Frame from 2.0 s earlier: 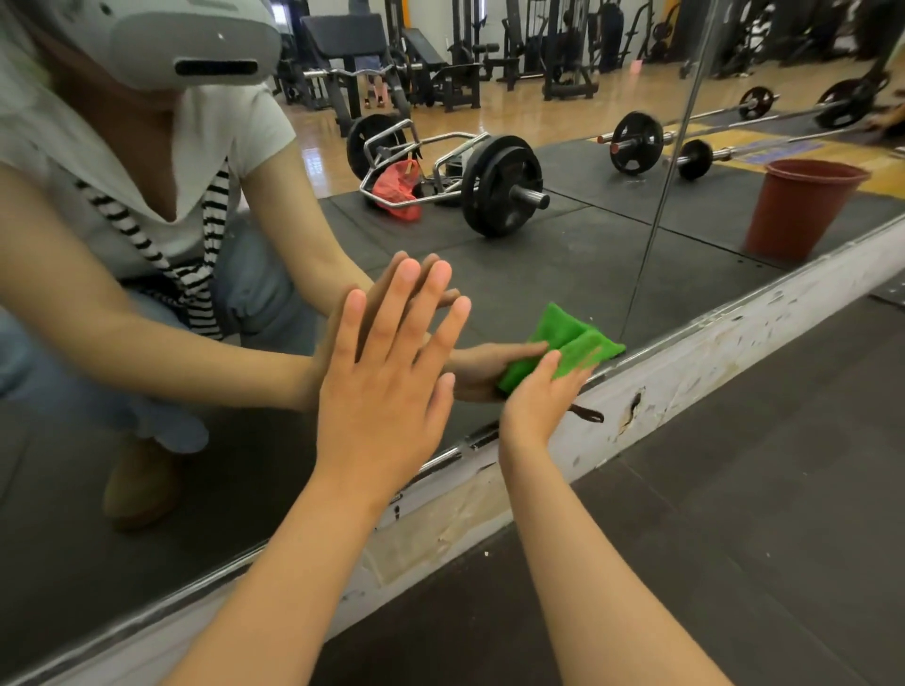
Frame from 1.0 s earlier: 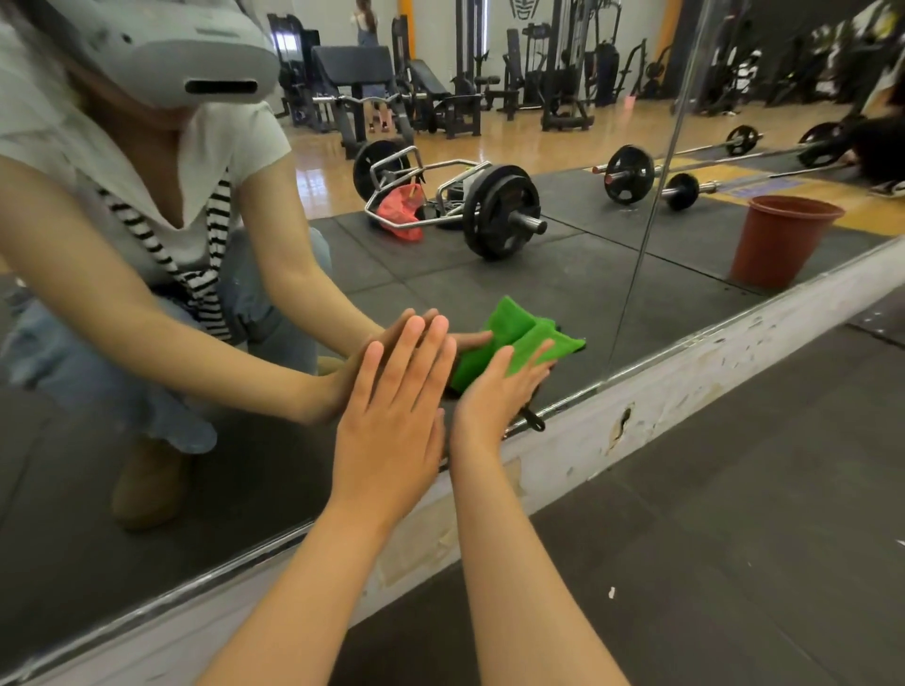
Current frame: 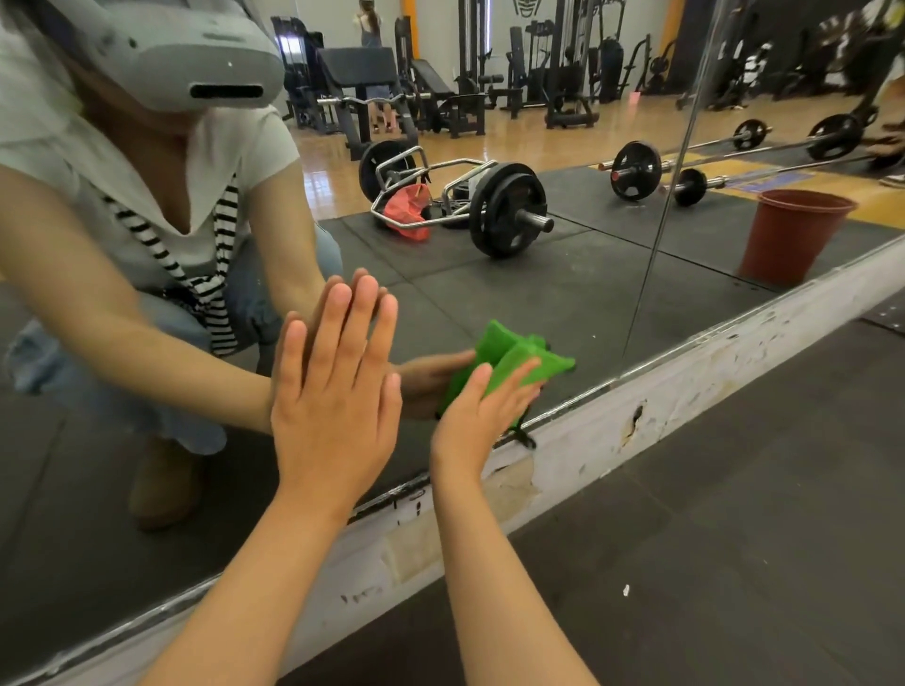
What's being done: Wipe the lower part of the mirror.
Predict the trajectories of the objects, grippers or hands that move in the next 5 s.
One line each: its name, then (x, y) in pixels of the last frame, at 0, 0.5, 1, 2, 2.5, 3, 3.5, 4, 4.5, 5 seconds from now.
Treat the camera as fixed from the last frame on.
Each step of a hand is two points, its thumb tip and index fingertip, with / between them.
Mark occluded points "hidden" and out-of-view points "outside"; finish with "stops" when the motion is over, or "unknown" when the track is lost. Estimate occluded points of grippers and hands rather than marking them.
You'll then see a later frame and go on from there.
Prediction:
green cleaning cloth: (523, 371) (491, 277) (525, 218) (460, 93) (490, 107) (532, 118) (469, 92) (420, 29) (549, 20) (630, 14)
left hand: (382, 360)/(372, 281) (386, 354)/(374, 280) (382, 352)/(374, 282) (383, 359)/(374, 283) (385, 361)/(375, 283) (385, 363)/(375, 286) (364, 340)/(346, 252) (318, 305)/(260, 201) stops
right hand: (486, 361)/(537, 355) (444, 296)/(496, 247) (496, 236)/(545, 189) (422, 131)/(459, 40) (456, 149)/(499, 59) (501, 117)/(546, 51) (419, 125)/(463, 33) (393, 79)/outside (521, 47)/outside (604, 21)/outside

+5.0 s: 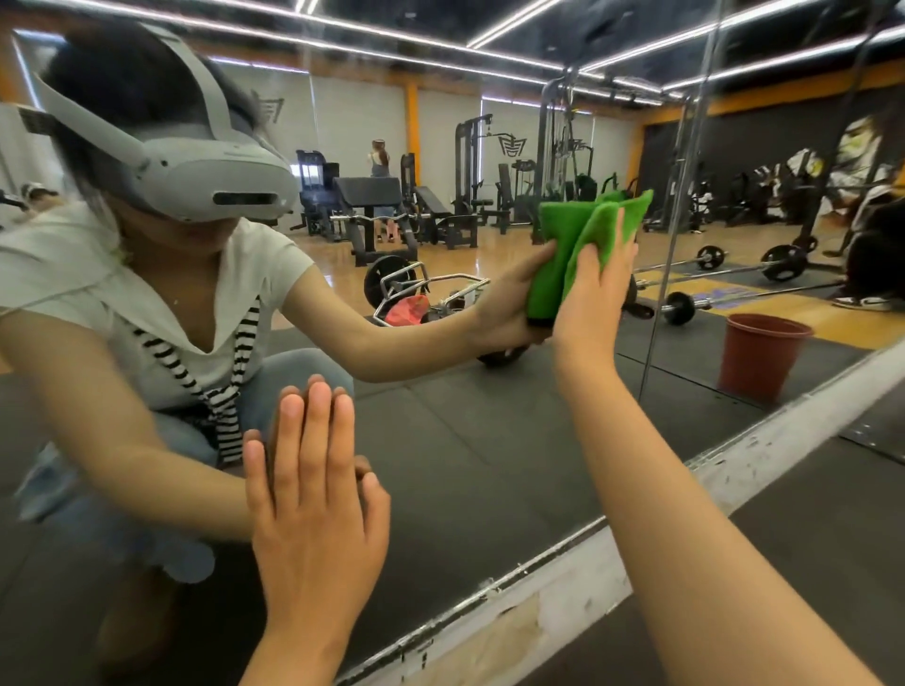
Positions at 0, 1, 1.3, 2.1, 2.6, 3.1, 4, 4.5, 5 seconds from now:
green cleaning cloth: (605, 243) (430, 365) (405, 413) (426, 514) (376, 601) (440, 610) (451, 615) (443, 587) (468, 569)
left hand: (352, 468)/(322, 386) (356, 467)/(325, 387) (359, 455)/(319, 388) (356, 453)/(321, 389) (353, 452)/(320, 389) (363, 488)/(348, 423) (354, 490)/(344, 426) (351, 499)/(352, 431) (300, 568)/(310, 495)
right hand: (587, 250)/(620, 220) (417, 405)/(432, 336) (388, 449)/(404, 379) (398, 551)/(410, 483) (372, 639)/(353, 573) (448, 644)/(419, 595) (421, 647)/(452, 593) (419, 592)/(467, 559) (443, 571)/(485, 561)

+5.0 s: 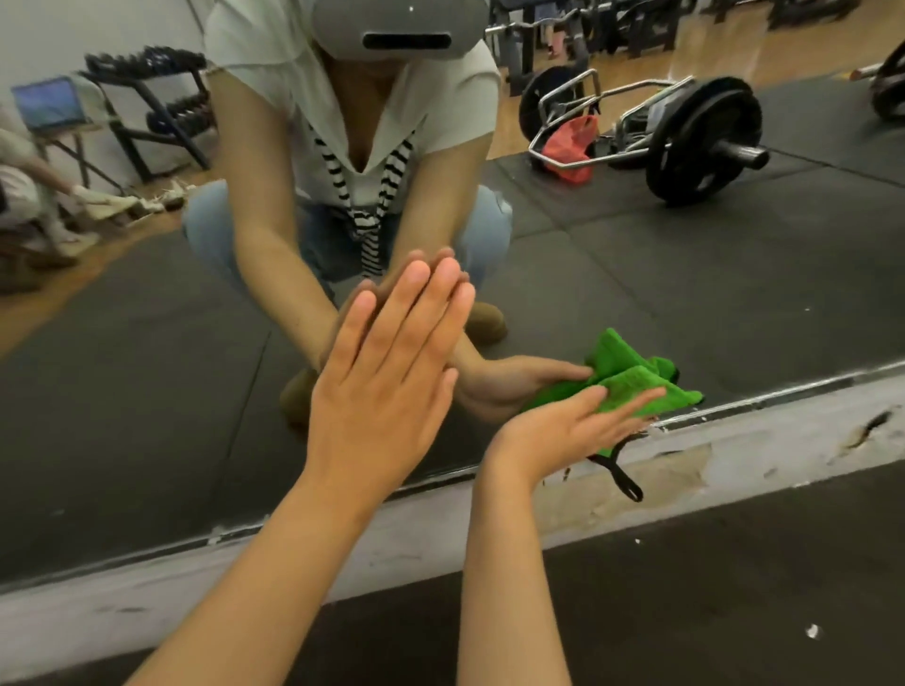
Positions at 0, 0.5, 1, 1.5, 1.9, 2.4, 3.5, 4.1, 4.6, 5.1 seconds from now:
green cleaning cloth: (633, 396) (496, 428) (467, 388) (530, 278) (484, 191) (504, 126) outside outside outside outside
left hand: (443, 353)/(450, 268) (438, 355)/(396, 261) (397, 351)/(346, 252) (349, 356)/(289, 253) (316, 314)/(227, 199) (289, 272)/(181, 136) (294, 251)/(184, 128) (289, 245)/(183, 123) (283, 247)/(170, 119) (283, 254)/(177, 122)
right hand: (601, 392)/(656, 392) (433, 425)/(514, 403) (413, 384)/(496, 355) (472, 285)/(564, 235) (420, 224)/(511, 135) (464, 168)/(543, 39) (381, 66)/outside outside outside outside

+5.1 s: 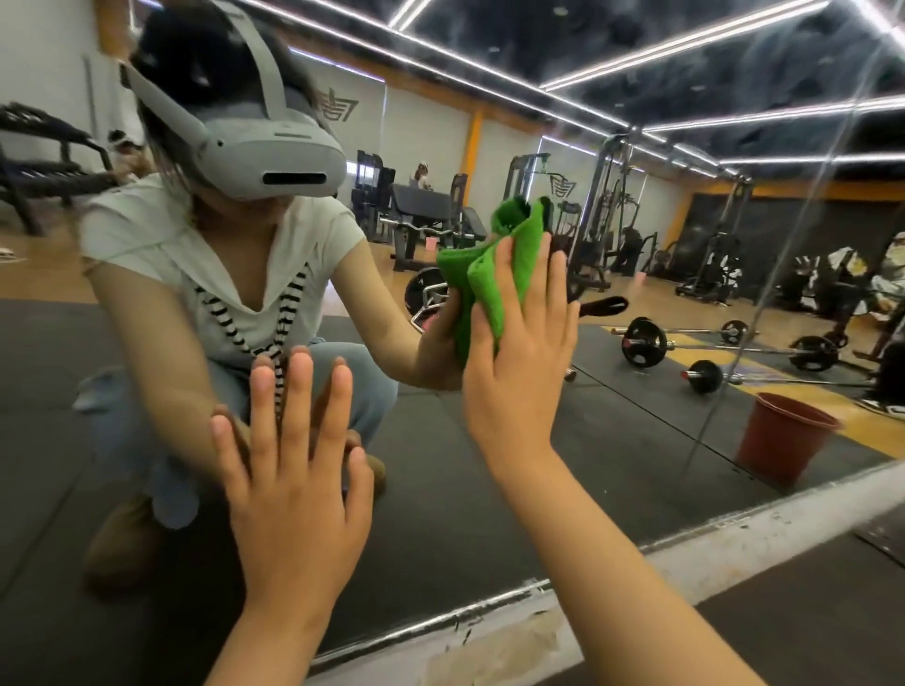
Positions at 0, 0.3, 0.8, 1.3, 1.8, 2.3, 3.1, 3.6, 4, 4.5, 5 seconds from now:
green cleaning cloth: (509, 276) (503, 270) (575, 258) (534, 236) (524, 231) (531, 228) (457, 348) (422, 456) (427, 532) (390, 601) (449, 600)
left hand: (347, 439)/(325, 354) (347, 440)/(322, 355) (360, 427)/(322, 344) (353, 413)/(320, 324) (350, 413)/(322, 328) (351, 412)/(320, 327) (347, 410)/(317, 334) (339, 408)/(315, 335) (393, 471)/(392, 400) (368, 492)/(377, 428) (365, 494)/(377, 424)
right hand: (484, 300)/(507, 238) (481, 297)/(503, 236) (545, 270)/(592, 225) (545, 212)/(564, 160) (490, 252)/(537, 194) (501, 243)/(550, 190) (432, 360)/(486, 311) (394, 478)/(440, 426) (365, 547)/(435, 515) (358, 620)/(413, 580) (406, 602)/(461, 580)

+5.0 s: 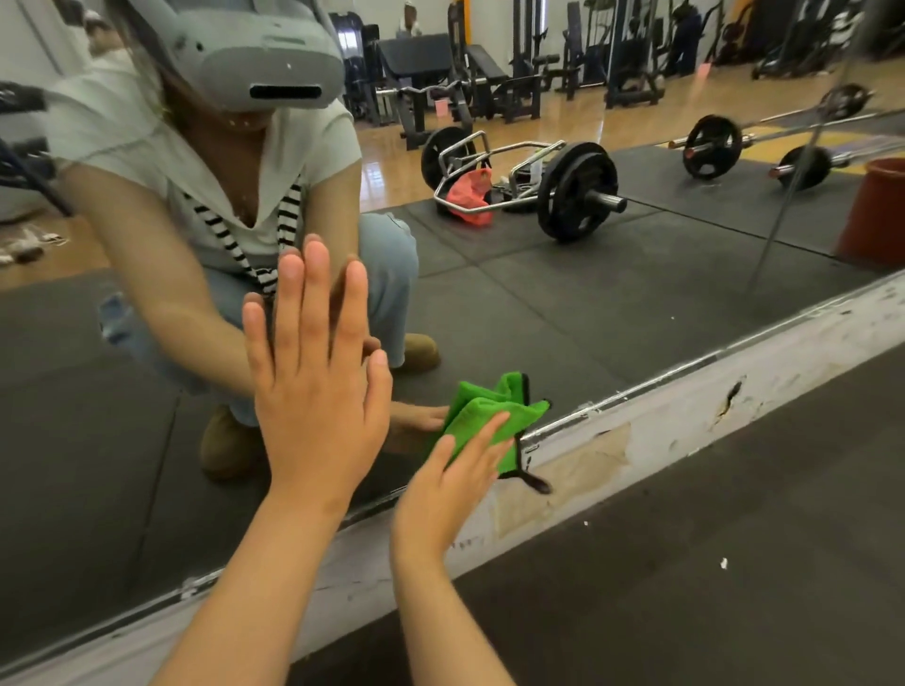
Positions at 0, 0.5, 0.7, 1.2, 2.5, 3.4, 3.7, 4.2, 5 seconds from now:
green cleaning cloth: (492, 430) (526, 415) (486, 437) (418, 457) (368, 461) (281, 367) (362, 232) (260, 156) (105, 82)
left hand: (363, 339)/(337, 250) (352, 344)/(334, 252) (359, 343)/(339, 255) (240, 367)/(173, 283) (223, 368)/(142, 288) (162, 335)/(70, 251) (169, 333)/(54, 250) (39, 254)/outside outside
right hand: (448, 439)/(503, 411) (495, 423)/(548, 397) (451, 448)/(503, 414) (387, 480)/(436, 435) (341, 473)/(384, 419) (255, 400)/(280, 318) (323, 273)/(381, 190) (229, 210)/(269, 92) (136, 142)/outside

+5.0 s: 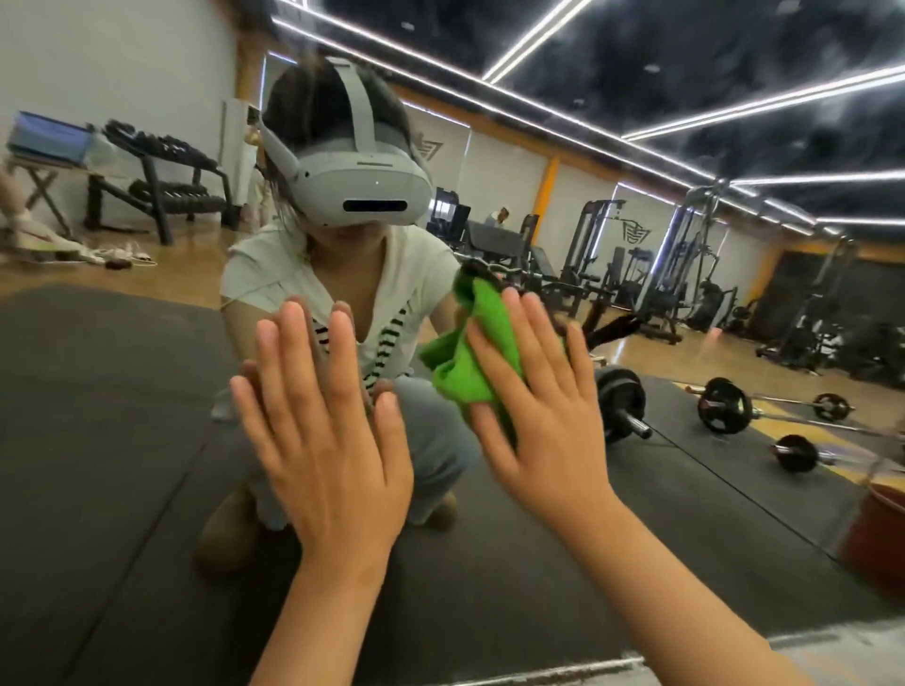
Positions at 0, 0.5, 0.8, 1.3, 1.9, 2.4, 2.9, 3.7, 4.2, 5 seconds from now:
green cleaning cloth: (488, 354) (479, 298) (429, 248) (369, 192) (289, 376) (306, 458) (316, 545) (311, 631) (290, 640) (259, 635)
left hand: (376, 384)/(314, 308) (332, 358)/(261, 272) (306, 351)/(223, 265) (182, 353)/(68, 275) (187, 364)/(71, 276) (149, 381)/(34, 309) (175, 464)/(95, 388) (180, 572)/(123, 501) (181, 569)/(125, 503) (249, 676)/(244, 654)
right hand: (477, 381)/(482, 307) (460, 332)/(455, 252) (403, 290)/(417, 191) (345, 238)/(353, 129) (287, 416)/(237, 338) (305, 490)/(250, 422) (324, 572)/(272, 522) (289, 671)/(269, 608) (306, 671)/(258, 620) (262, 680)/(250, 604)

